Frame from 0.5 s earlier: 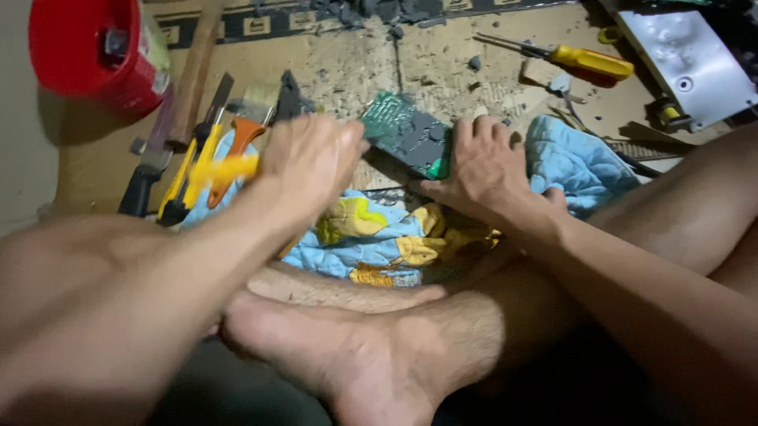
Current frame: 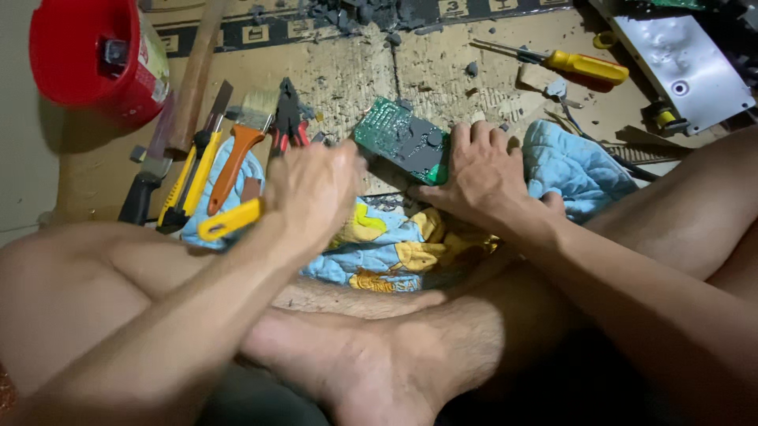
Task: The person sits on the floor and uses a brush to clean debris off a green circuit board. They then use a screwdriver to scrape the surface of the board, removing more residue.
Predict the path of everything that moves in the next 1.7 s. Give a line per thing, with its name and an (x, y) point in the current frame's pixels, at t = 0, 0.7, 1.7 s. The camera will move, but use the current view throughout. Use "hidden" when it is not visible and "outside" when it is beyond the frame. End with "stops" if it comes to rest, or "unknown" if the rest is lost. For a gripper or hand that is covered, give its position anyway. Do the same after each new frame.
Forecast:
yellow-handled utility knife: (278, 199) (298, 198) (291, 211)

